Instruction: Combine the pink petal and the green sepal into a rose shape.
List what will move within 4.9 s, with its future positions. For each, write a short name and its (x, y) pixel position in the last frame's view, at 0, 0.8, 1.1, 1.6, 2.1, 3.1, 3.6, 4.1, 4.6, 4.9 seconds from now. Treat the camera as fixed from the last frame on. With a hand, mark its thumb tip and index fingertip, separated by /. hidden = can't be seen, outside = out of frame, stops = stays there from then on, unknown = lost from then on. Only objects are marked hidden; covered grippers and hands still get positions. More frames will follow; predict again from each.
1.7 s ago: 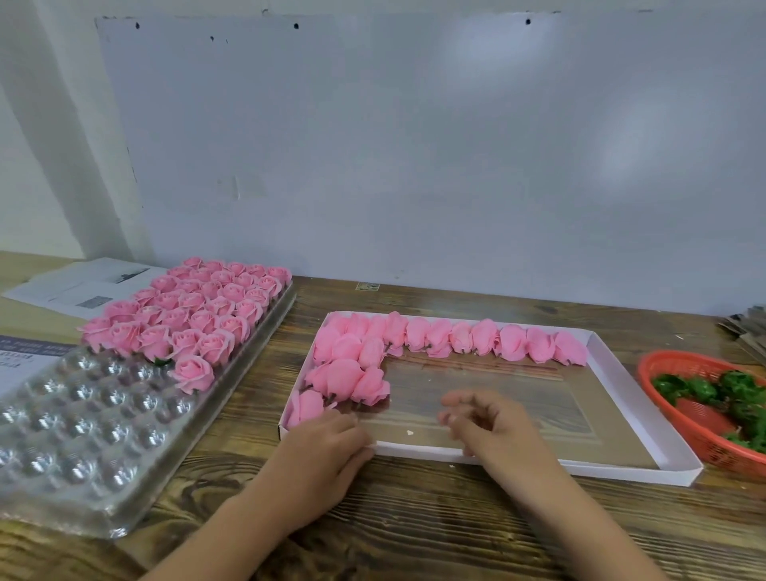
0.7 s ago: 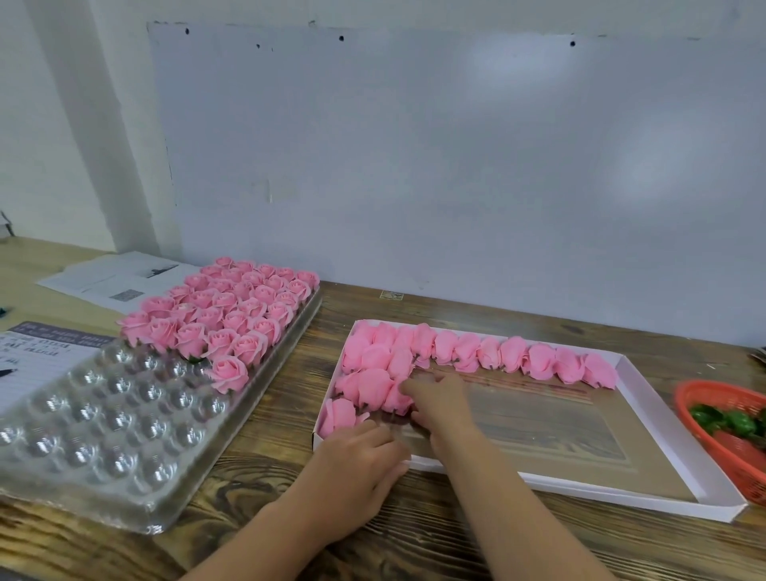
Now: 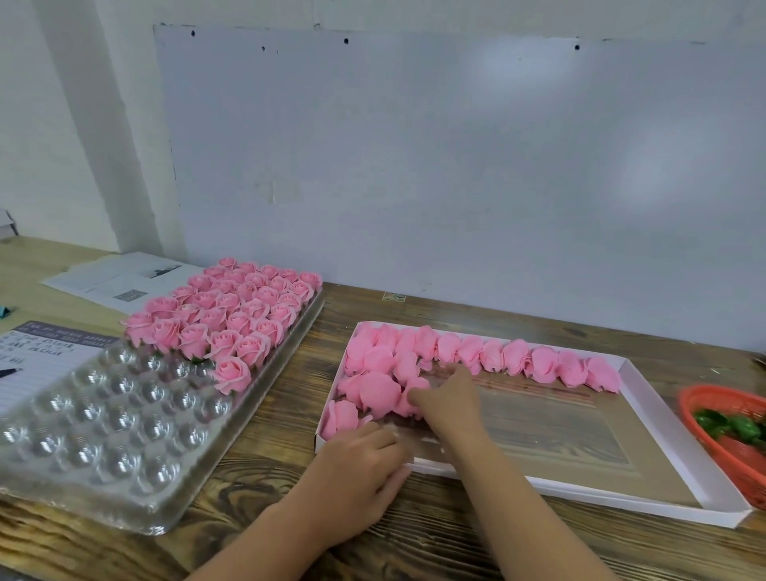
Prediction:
pink rose head: (413, 397) (470, 402) (470, 405) (474, 406) (475, 400) (446, 401) (434, 401) (433, 409) (432, 401) (442, 429)
left hand: (409, 471)/(409, 473) (456, 400)/(444, 369) (456, 397)/(447, 370) (461, 392)/(440, 362) (460, 397)/(448, 374) (487, 398)/(488, 385) (461, 369)/(471, 377) (467, 375)/(469, 409) (474, 395)/(466, 379) (453, 377)/(451, 382)
right hand: (411, 395)/(438, 369) (474, 409)/(485, 380) (470, 415)/(482, 378) (467, 416)/(486, 367) (460, 413)/(494, 356) (440, 435)/(492, 353) (429, 432)/(437, 405) (438, 419)/(425, 418) (439, 427)/(430, 425) (445, 418)/(419, 452)

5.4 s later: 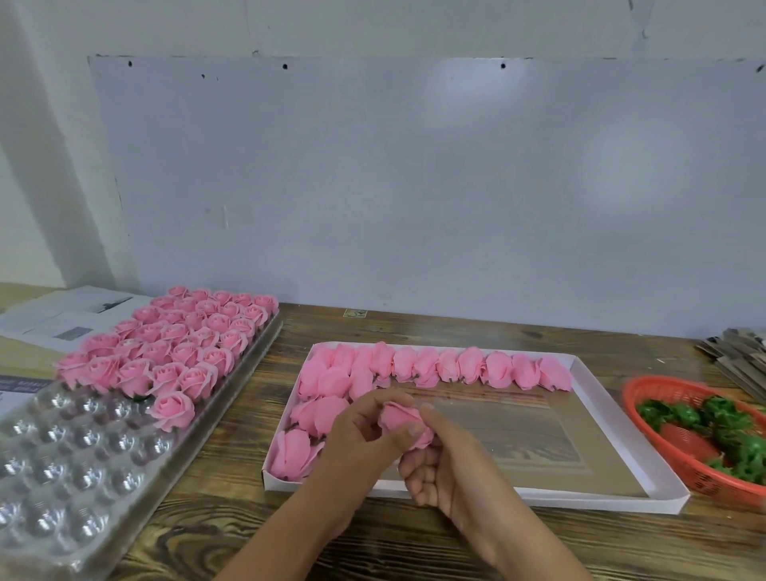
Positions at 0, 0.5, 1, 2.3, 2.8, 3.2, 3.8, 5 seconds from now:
left hand: (421, 424)/(418, 405) (426, 429)/(424, 404) (425, 426)/(418, 400) (437, 451)/(428, 406) (413, 425)/(418, 411) (412, 421)/(417, 410) (407, 423)/(414, 412) (404, 421)/(412, 409)
right hand: (416, 405)/(392, 445) (425, 398)/(408, 427) (420, 418)/(410, 404) (428, 417)/(411, 406) (415, 433)/(408, 409) (417, 431)/(408, 404) (414, 434)/(407, 406) (681, 442)/(675, 445)

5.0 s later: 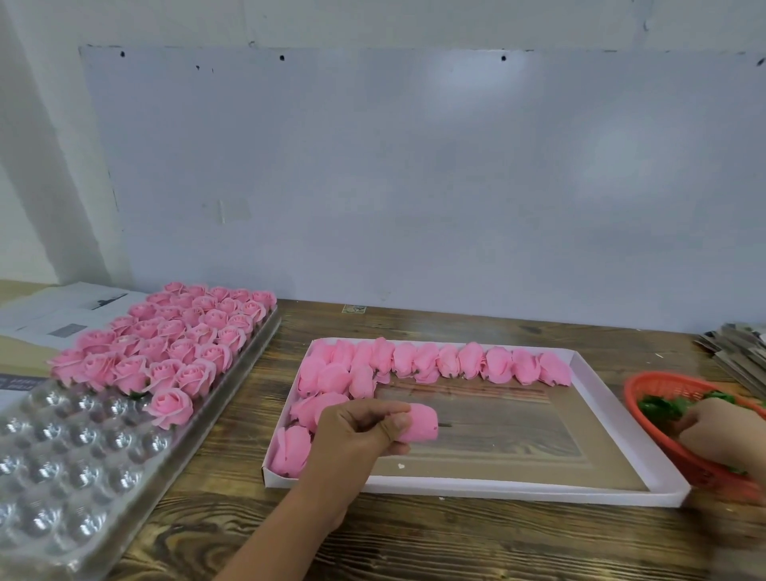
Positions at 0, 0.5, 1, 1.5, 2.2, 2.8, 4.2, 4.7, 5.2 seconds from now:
green sepal: hidden hidden hidden hidden (492, 403) (477, 425) (439, 420) stops
right hand: (680, 436)/(674, 439) (639, 415)/(651, 408) (680, 413)/(678, 437) (729, 368)/(711, 396) (497, 399)/(477, 395) (469, 423)/(472, 414) (436, 440)/(437, 407) (431, 443)/(438, 412) (431, 446)/(433, 410)

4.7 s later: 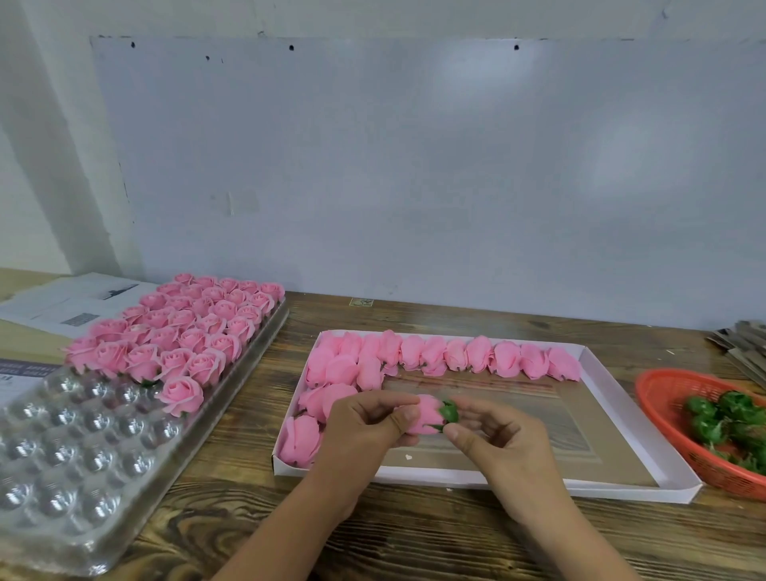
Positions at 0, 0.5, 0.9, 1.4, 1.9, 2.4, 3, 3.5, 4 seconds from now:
green sepal: (449, 413) (444, 416) (446, 410) (445, 416) (447, 414) (446, 415) (442, 423) (450, 418) (452, 432)
left hand: (417, 408)/(425, 399) (417, 409)/(426, 398) (418, 407)/(425, 397) (420, 410)/(427, 398) (415, 409)/(421, 398) (418, 407)/(426, 396) (425, 413)/(432, 399) (438, 423)/(436, 397) (455, 436)/(422, 361)
right hand: (440, 434)/(446, 403) (439, 438)/(441, 401) (445, 429)/(450, 401) (447, 423)/(448, 403) (441, 437)/(440, 399) (440, 435)/(438, 397) (429, 447)/(431, 408) (440, 439)/(438, 409) (435, 449)/(440, 412)

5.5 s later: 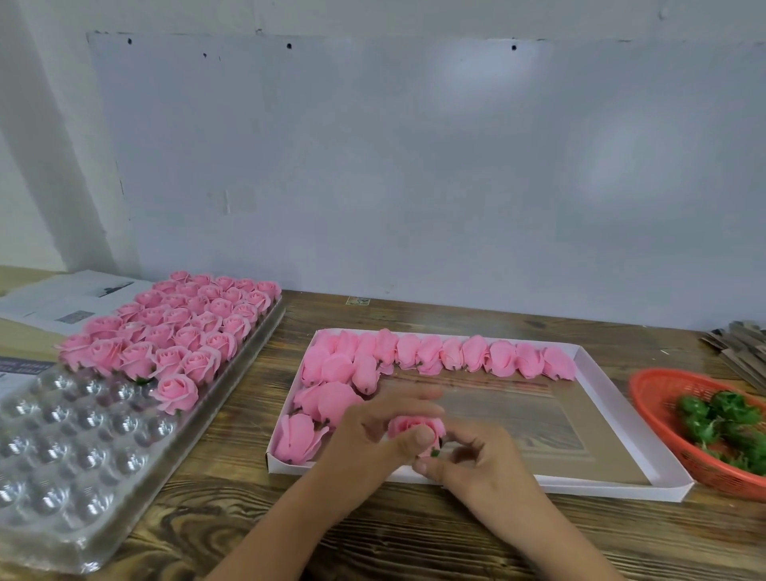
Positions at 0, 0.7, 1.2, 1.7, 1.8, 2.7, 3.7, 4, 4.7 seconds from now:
pink rose head: (416, 430) (403, 440) (428, 416) (415, 441) (416, 433) (426, 400) (434, 399) (433, 403) (354, 366)
green sepal: (436, 449) hidden hidden hidden hidden (439, 424) (437, 426) (437, 427) hidden
left hand: (441, 422)/(446, 399) (445, 432)/(451, 423) (462, 469)/(452, 389) (449, 447)/(458, 419) (455, 454)/(458, 406) (439, 419)/(433, 375) (440, 423)/(442, 386) (437, 424)/(441, 390) (361, 399)/(354, 366)
right hand: (408, 461)/(406, 440) (405, 473)/(403, 469) (421, 449)/(408, 426) (411, 469)/(401, 453) (416, 461)/(401, 442) (434, 433)/(423, 395) (449, 422)/(438, 410) (443, 428)/(436, 416) (462, 412)/(450, 418)

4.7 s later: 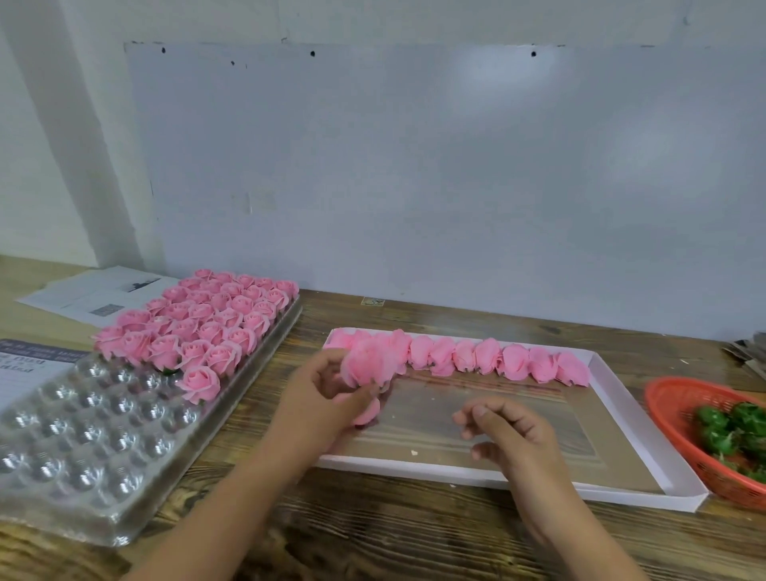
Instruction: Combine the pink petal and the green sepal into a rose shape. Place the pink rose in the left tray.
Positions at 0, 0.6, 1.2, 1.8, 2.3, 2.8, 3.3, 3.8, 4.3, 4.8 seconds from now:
pink rose head: (369, 364) (142, 350) (168, 367) (163, 370) (172, 376) (171, 373) (174, 378) stops
left hand: (375, 396)/(369, 364) (155, 379)/(155, 334) (177, 398)/(178, 356) (171, 403)/(174, 365) (166, 408)/(180, 363) (171, 402)/(181, 360) (162, 401)/(184, 358) (245, 385)/(257, 380) (335, 464)/(333, 467) (338, 456)/(332, 463)
right hand: (473, 412)/(461, 417) (475, 411)/(461, 411) (476, 412)/(461, 412) (476, 414)/(461, 414) (475, 414)/(461, 414) (473, 414)/(459, 413) (475, 416)/(460, 414) (469, 419)/(456, 419) (427, 437)/(423, 434) (340, 381)/(362, 395)

